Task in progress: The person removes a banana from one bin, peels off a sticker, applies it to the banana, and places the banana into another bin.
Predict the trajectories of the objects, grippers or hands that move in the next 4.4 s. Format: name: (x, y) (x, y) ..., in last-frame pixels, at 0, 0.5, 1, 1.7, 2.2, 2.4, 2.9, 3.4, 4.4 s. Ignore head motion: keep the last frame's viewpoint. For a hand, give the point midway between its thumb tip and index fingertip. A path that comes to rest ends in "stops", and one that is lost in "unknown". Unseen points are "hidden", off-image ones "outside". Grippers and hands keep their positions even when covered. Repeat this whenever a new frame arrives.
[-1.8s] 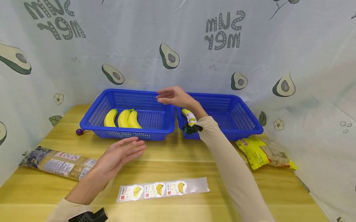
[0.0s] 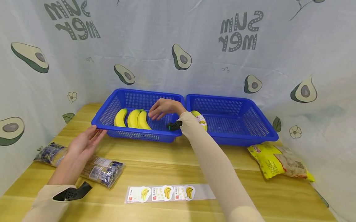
yellow banana: (142, 121) (142, 121) (140, 122) (140, 123) (146, 127) (146, 127) (148, 125) (151, 118) (173, 121)
right hand: (155, 115) (153, 121) (151, 121) (148, 126) (151, 130) (152, 129) (158, 122) (165, 117) (190, 119)

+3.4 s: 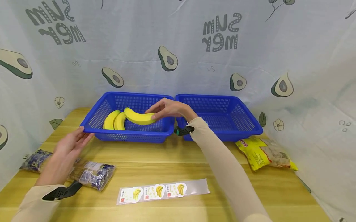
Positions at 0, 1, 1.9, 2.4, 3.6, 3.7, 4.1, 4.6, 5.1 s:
yellow banana: (140, 118) (161, 119) (169, 136) (169, 144) (174, 161) stops
left hand: (87, 126) (87, 126) (107, 132) (143, 141) (159, 154) (160, 157) (161, 156) (159, 160) (168, 186)
right hand: (154, 117) (179, 117) (190, 133) (192, 141) (196, 157) stops

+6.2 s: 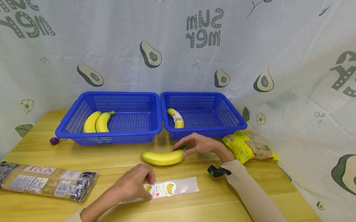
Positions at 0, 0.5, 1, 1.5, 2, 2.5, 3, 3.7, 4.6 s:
banana label sticker: (165, 189) (165, 189) (168, 190) (169, 183) (170, 180) (171, 181) (171, 181) (172, 179) (172, 176)
sticker backing strip: (152, 191) (153, 192) (155, 191) (157, 187) (158, 185) (159, 186) (160, 186) (160, 182) (158, 188)
left hand: (158, 193) (157, 194) (162, 188) (166, 185) (167, 181) (169, 182) (169, 181) (168, 179) (168, 185)
right hand: (184, 153) (183, 154) (180, 156) (175, 170) (173, 179) (174, 179) (175, 179) (181, 175) (181, 172)

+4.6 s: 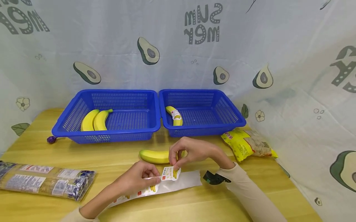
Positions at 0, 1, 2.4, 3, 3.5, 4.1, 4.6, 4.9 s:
banana label sticker: (171, 173) (170, 169) (164, 156) (164, 155) (165, 157) stops
left hand: (167, 183) (167, 175) (161, 158) (161, 158) (164, 156) stops
right hand: (180, 170) (178, 164) (177, 153) (176, 152) (175, 153) (174, 157) (175, 158) (175, 160)

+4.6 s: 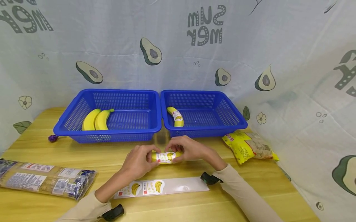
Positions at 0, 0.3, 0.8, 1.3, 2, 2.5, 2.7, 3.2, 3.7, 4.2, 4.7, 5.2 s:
yellow banana: (164, 158) (165, 160) (169, 164) (176, 164) (183, 158) (184, 137) (185, 131) (186, 119) (185, 110) (183, 104) (183, 105) (185, 109)
banana label sticker: (166, 157) (166, 160) (169, 164) (174, 164) (181, 156) (182, 135) (183, 129) (184, 116) (183, 106) (181, 100) (182, 101) (184, 105)
left hand: (166, 160) (165, 160) (169, 162) (171, 156) (175, 148) (179, 136) (178, 132) (175, 127) stops
right hand: (176, 159) (176, 161) (174, 160) (178, 160) (187, 153) (190, 132) (191, 125) (193, 112) (192, 103) (189, 98) (190, 100) (191, 104)

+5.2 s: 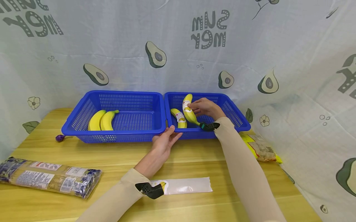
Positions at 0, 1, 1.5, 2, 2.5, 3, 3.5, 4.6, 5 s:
yellow banana: (189, 111) (190, 117) stops
banana label sticker: (187, 107) (189, 115) stops
left hand: (179, 128) (179, 128) (179, 128) (179, 127) (179, 127) (181, 129) (176, 141) (124, 137) (114, 137)
right hand: (195, 106) (196, 115) (197, 118) (197, 118) (197, 116) (198, 108) (195, 105) (160, 101) (144, 102)

